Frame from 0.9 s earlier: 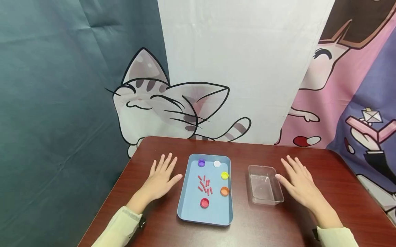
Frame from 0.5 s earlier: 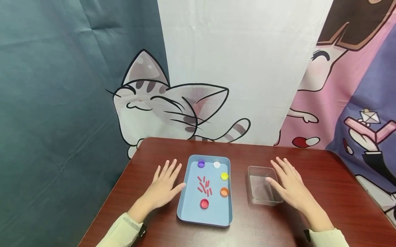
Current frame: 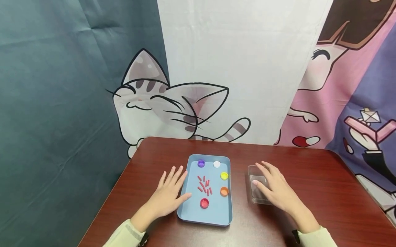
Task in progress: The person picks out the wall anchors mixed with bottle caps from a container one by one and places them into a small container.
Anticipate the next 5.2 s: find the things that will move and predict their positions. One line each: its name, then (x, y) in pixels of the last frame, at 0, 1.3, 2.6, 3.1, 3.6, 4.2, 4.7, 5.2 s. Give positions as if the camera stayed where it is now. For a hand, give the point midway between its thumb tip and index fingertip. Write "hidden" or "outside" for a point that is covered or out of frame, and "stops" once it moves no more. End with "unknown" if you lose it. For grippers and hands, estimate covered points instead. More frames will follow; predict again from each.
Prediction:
red wall anchor: (210, 191) (210, 191) (210, 191) (211, 191) (211, 190) (212, 189) (222, 184) (239, 179)
left hand: (188, 183) (194, 197) unknown
right hand: (255, 174) (221, 182) (210, 192) (209, 192) (210, 192) (212, 192) (222, 188) (239, 182)

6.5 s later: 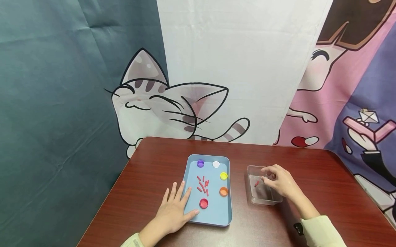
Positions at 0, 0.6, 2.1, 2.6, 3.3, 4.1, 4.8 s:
right hand: (262, 177) (239, 182) (207, 195) (207, 196) (207, 195) (209, 199) (209, 199)

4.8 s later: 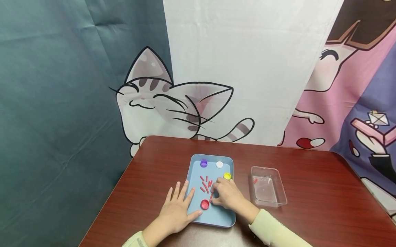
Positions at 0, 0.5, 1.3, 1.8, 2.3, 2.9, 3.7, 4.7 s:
red wall anchor: (212, 197) (213, 195) (219, 189) (233, 185) (248, 181) (266, 178) (263, 186) (263, 186)
right hand: (212, 199) (212, 198) (220, 192) (232, 189) (249, 186) (267, 182) (270, 177) (239, 177)

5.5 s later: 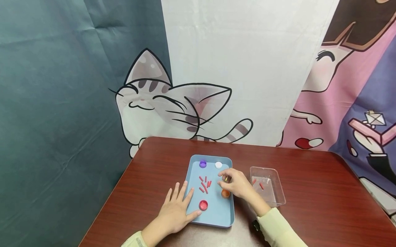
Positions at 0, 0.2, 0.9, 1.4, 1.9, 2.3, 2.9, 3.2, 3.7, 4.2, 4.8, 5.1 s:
red wall anchor: (210, 184) (210, 184) (210, 184) (210, 184) (211, 184) (211, 182) (219, 177) (227, 176) (245, 172) (262, 172) (270, 173) (271, 177)
right hand: (219, 181) (215, 183) (210, 186) (209, 187) (209, 187) (210, 186) (218, 180) (227, 178) (245, 176) (262, 175) (270, 177) (272, 177)

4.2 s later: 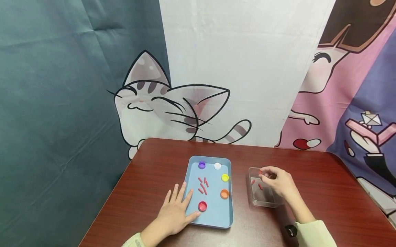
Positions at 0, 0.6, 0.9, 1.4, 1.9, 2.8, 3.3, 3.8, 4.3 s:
red wall anchor: (260, 172) (268, 174) (270, 177) (267, 186) stops
right hand: (260, 176) (268, 177) (270, 177) (264, 176) (248, 175) (225, 179) (216, 181) (210, 183) (207, 186)

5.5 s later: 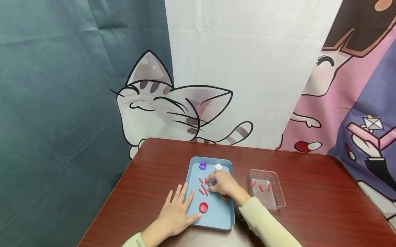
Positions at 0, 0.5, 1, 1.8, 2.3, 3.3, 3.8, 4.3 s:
red wall anchor: (208, 185) (208, 185) (209, 184) (209, 184) (209, 184) (210, 184) (214, 181) (226, 178)
right hand: (207, 187) (208, 187) (209, 186) (208, 186) (207, 187) (209, 186) (214, 184) (226, 181)

